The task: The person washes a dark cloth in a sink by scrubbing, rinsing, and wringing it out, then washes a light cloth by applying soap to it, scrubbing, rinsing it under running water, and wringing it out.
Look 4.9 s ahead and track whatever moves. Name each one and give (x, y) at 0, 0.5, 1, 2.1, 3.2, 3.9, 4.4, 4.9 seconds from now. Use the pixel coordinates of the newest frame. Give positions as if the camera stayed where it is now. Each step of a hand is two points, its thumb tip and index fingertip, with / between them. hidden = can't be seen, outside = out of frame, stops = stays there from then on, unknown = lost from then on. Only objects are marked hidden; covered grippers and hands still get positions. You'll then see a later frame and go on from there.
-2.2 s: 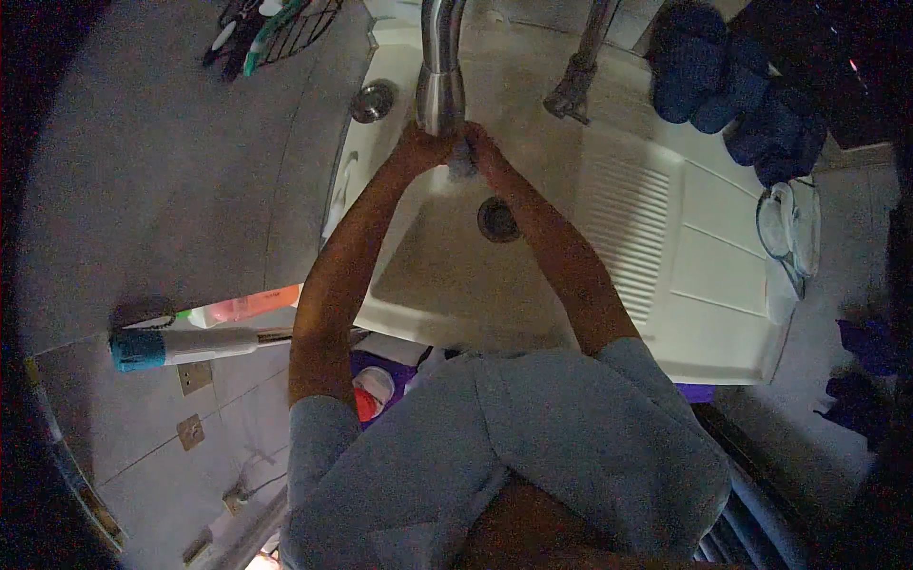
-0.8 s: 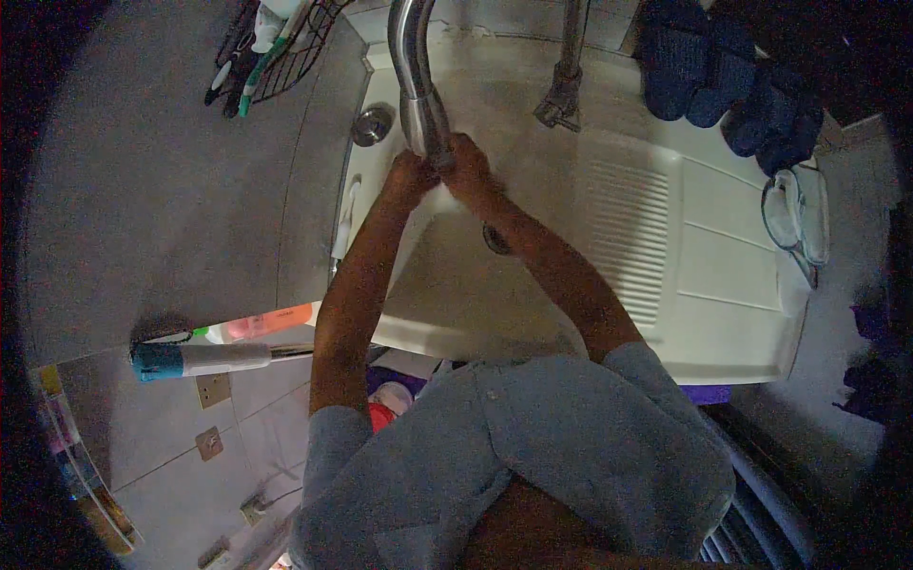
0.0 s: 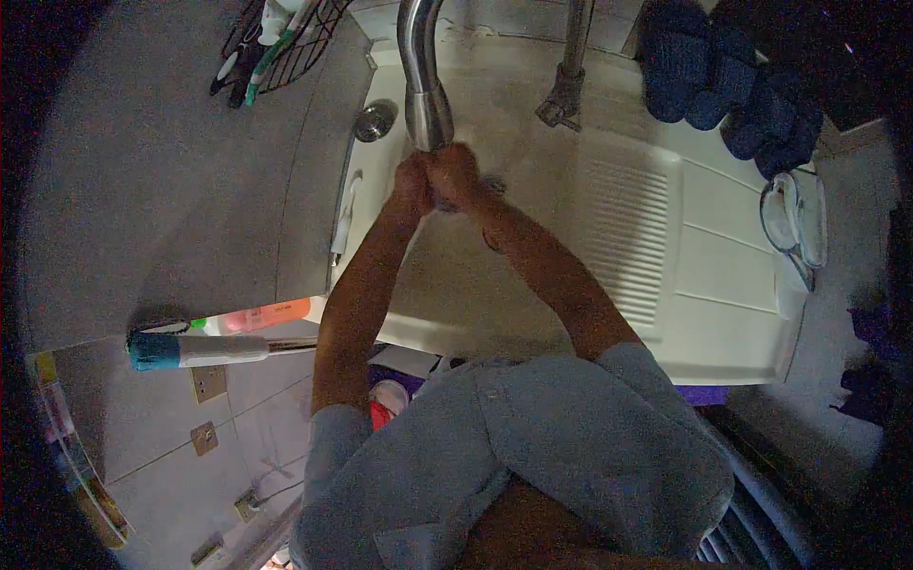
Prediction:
light gray cloth: (444, 202) (364, 167) (436, 182) (454, 183) (417, 195) (394, 167) (450, 176) (427, 184)
left hand: (428, 151)/(445, 149) (319, 130)/(338, 125) (417, 174)/(424, 159) (442, 153)/(453, 154) (388, 152)/(389, 151) (356, 155)/(357, 144) (430, 163)/(449, 158) (412, 167)/(441, 154)
right hand: (423, 159)/(438, 157) (445, 203)/(452, 195) (421, 188)/(428, 167) (438, 146)/(440, 142) (421, 171)/(422, 156) (429, 177)/(444, 178) (412, 235)/(404, 210) (424, 181)/(431, 166)

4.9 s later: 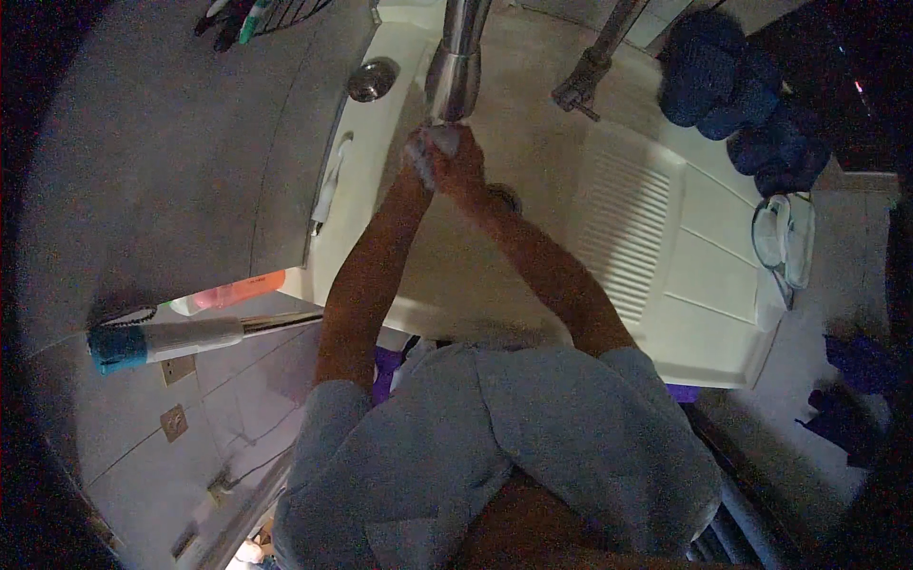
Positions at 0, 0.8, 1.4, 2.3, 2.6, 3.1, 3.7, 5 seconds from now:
light gray cloth: (432, 148) (438, 147) (463, 162) (429, 114) (419, 117) (432, 131) (449, 157) (516, 170)
left hand: (418, 127)/(451, 118) (430, 129)/(464, 120) (444, 145)/(458, 148) (433, 121)/(430, 89) (372, 114)/(367, 88) (439, 134)/(454, 135) (429, 125)/(457, 132) (498, 166)/(520, 143)
right hand: (431, 144)/(440, 130) (427, 139)/(434, 117) (466, 131)/(472, 113) (410, 147)/(413, 112) (436, 146)/(436, 128) (426, 143)/(437, 116) (465, 174)/(444, 143) (535, 147)/(514, 143)

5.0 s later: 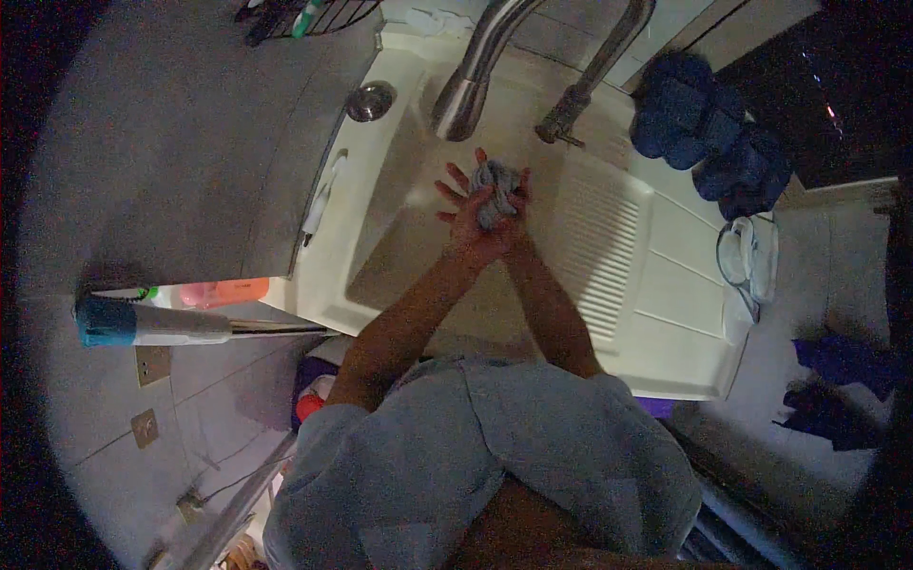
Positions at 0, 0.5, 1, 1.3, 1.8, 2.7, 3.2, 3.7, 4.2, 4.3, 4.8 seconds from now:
light gray cloth: (495, 194) (460, 212) (499, 225) (475, 202) (437, 217) (463, 227) (482, 215) (509, 253) (490, 248) (482, 239) (462, 229)
left hand: (480, 189)/(500, 169) (490, 234)/(488, 235) (503, 224)/(527, 224) (467, 206)/(497, 196) (443, 212)/(455, 213) (487, 237)/(483, 233) (502, 229)/(504, 227) (515, 251)/(555, 238) (502, 270)/(511, 269) (503, 263)/(503, 263) (485, 243)/(477, 243)
right hand: (512, 174)/(493, 170) (445, 191)/(445, 190) (507, 190)/(474, 183) (475, 208)/(432, 210) (459, 228)/(457, 206) (444, 191)/(445, 185) (478, 166)/(466, 182) (568, 209)/(530, 183) (498, 169)/(479, 169) (468, 177)/(452, 180) (449, 194)/(453, 186)

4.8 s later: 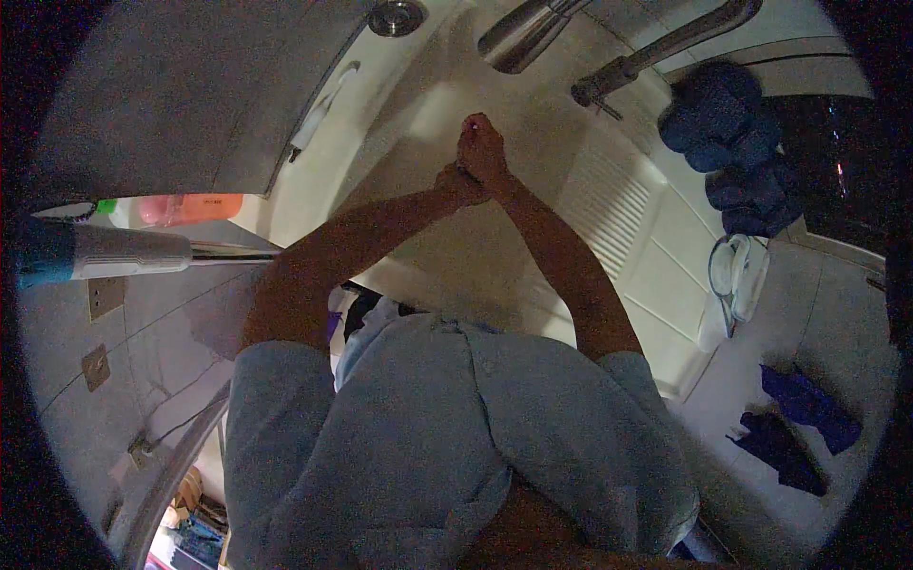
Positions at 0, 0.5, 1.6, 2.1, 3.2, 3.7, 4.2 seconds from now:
light gray cloth: (466, 171) (552, 187) (441, 113) (468, 126) (667, 410) (684, 265) (678, 483)
left hand: (487, 191)/(479, 188) (564, 217)/(581, 217) (458, 145)/(446, 110) (460, 107)/(467, 95) (708, 413)/(758, 351) (719, 262)/(715, 254) (701, 481)/(732, 440)
right hand: (461, 131)/(467, 123) (615, 151)/(587, 163) (468, 166)/(461, 144) (497, 159)/(497, 138) (682, 447)/(678, 409) (718, 494)/(719, 477) (713, 515)/(725, 483)

